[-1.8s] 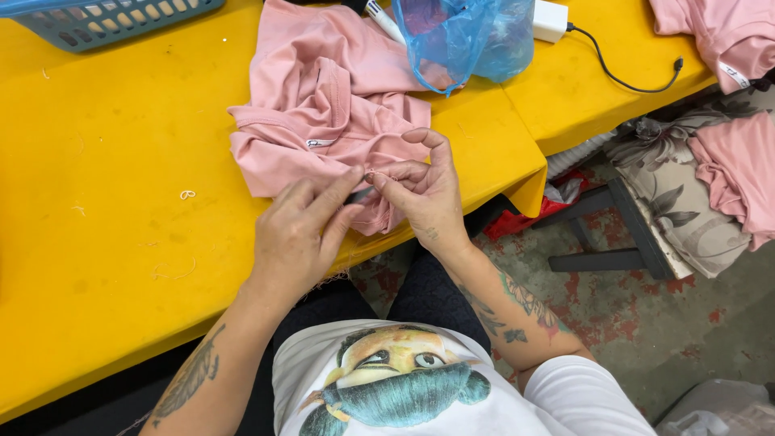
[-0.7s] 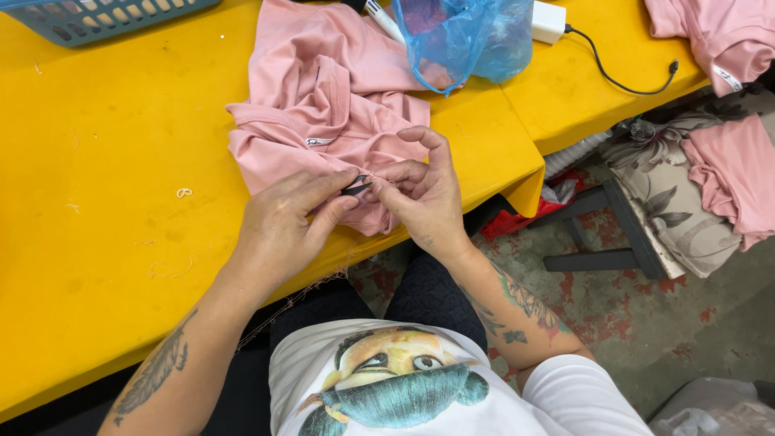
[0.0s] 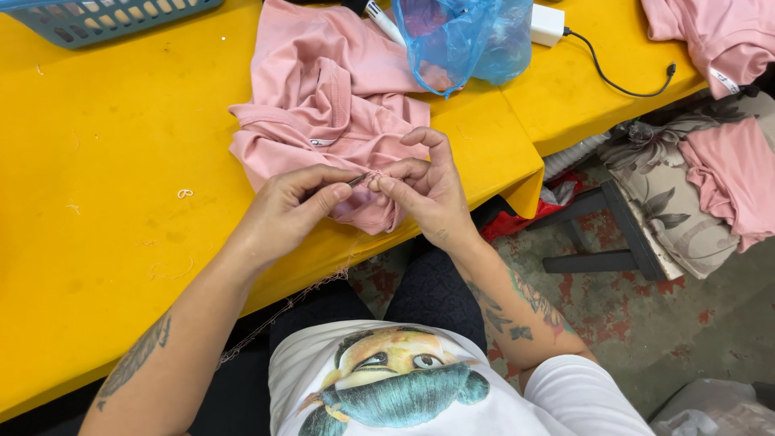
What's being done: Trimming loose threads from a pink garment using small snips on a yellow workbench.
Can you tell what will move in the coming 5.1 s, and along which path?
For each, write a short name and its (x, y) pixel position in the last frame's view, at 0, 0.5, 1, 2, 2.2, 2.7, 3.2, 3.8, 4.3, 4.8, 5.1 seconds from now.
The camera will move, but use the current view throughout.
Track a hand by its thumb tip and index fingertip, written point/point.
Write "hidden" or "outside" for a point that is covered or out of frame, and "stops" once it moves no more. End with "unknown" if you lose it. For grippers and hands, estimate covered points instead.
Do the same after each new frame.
pink shirt: (329, 109) (329, 109) (332, 110) (319, 111) (300, 101) (300, 101) (301, 108) (212, 150) (212, 150) (291, 108) (281, 115)
small thread snips: (352, 182) (360, 187) (376, 191) (157, 97) (332, 130) (83, 125) (2, 99) (89, 92) hidden hidden hidden
pink fabric sleeve piece: hidden hidden hidden (487, 181) (413, 172) (193, 155) (151, 142) (176, 165) (176, 165) (148, 172) (167, 200)
tangle of loose pink thread: (291, 303) (296, 297) (296, 297) (296, 297) (296, 297) (296, 297) (296, 297) (179, 366) (124, 423) outside (117, 433)
left hand: (346, 184)/(362, 173) (364, 201)/(367, 176) (380, 199)/(384, 179) (194, 105)/(167, 79) (360, 163)/(356, 120) (114, 136)/(124, 127) (42, 109)/(44, 94) (131, 105)/(139, 85) outside outside (91, 251)/(51, 221)
right hand: (379, 184)/(404, 140) (382, 187)/(406, 131) (394, 192)/(410, 172) (568, 89)/(589, 72) outside (284, 112)/(295, 116) (338, 178)/(339, 176) (378, 150)/(383, 166) (203, 222)/(196, 214) (184, 158)/(178, 127) (236, 197)/(216, 138)

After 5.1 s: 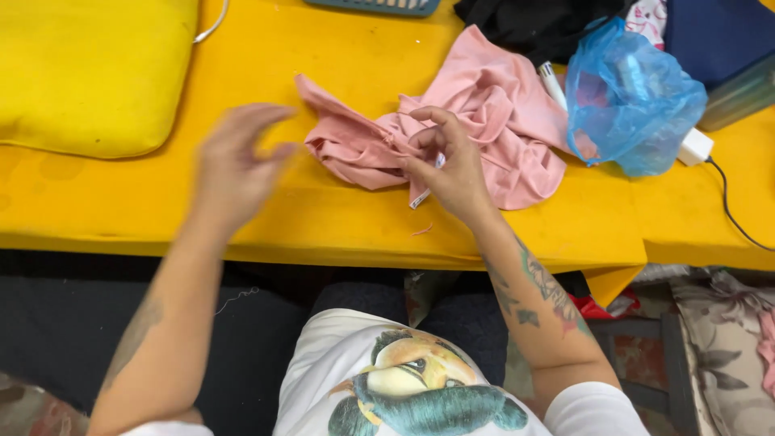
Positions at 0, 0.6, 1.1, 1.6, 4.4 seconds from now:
pink shirt: (484, 115) (495, 113) (481, 112) (520, 108) (264, 116)
small thread snips: hidden hidden hidden (448, 104) (231, 14)
pink fabric sleeve piece: (351, 139) (351, 159) (360, 159) (532, 179) (645, 165)
white marker pen: (552, 85) (552, 85) (552, 85) (552, 85) (487, 24)
tangle of loose pink thread: (236, 298) (184, 330) (208, 314) stops
left hand: (287, 150)/(284, 115) (69, 111)/(81, 114) (68, 224)/(36, 192) (446, 139)/(464, 140) (218, 37)/(209, 6)
right hand: (399, 162)/(415, 110) (422, 161)/(422, 158) (402, 141)/(394, 152) (762, 90)/(728, 115) (483, 32)/(497, 26)

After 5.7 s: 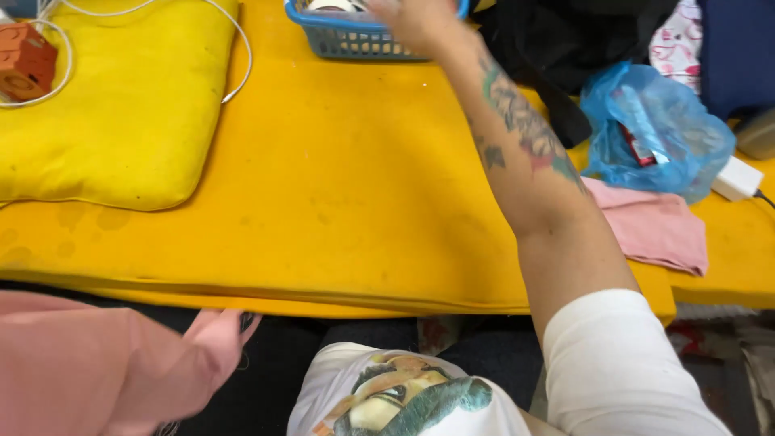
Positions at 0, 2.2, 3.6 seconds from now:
pink shirt: (103, 363) outside hidden
left hand: (293, 211)/(269, 241) outside (714, 345)/(704, 344)
right hand: (372, 17)/outside outside unknown

